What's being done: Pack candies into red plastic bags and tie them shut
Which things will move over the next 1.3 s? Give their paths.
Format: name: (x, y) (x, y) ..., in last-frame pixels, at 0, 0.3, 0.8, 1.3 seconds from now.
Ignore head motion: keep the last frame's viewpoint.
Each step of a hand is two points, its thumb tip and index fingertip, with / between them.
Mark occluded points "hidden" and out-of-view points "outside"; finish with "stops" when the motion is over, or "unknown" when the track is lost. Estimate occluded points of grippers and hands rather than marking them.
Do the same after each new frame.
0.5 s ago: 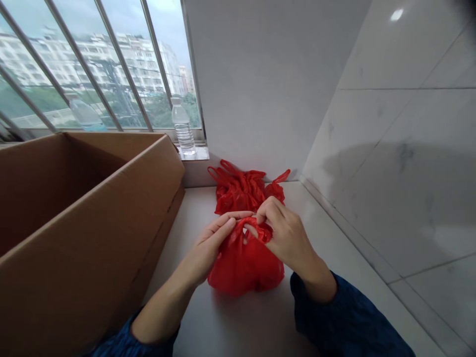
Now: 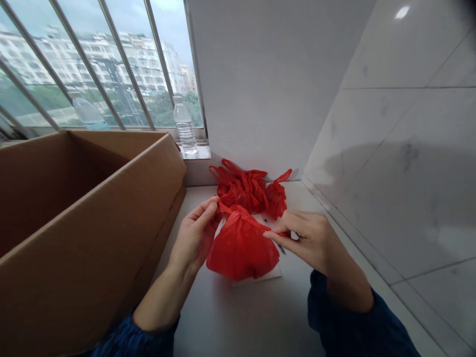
red plastic bag of candies: (242, 246) (237, 235) (236, 250) (236, 244)
left hand: (219, 204)/(219, 201) (216, 201)/(214, 199) (216, 254)/(213, 228) (234, 240)/(236, 224)
right hand: (268, 234)/(283, 243) (273, 242)/(293, 246) (251, 268)/(248, 225) (242, 246)/(240, 223)

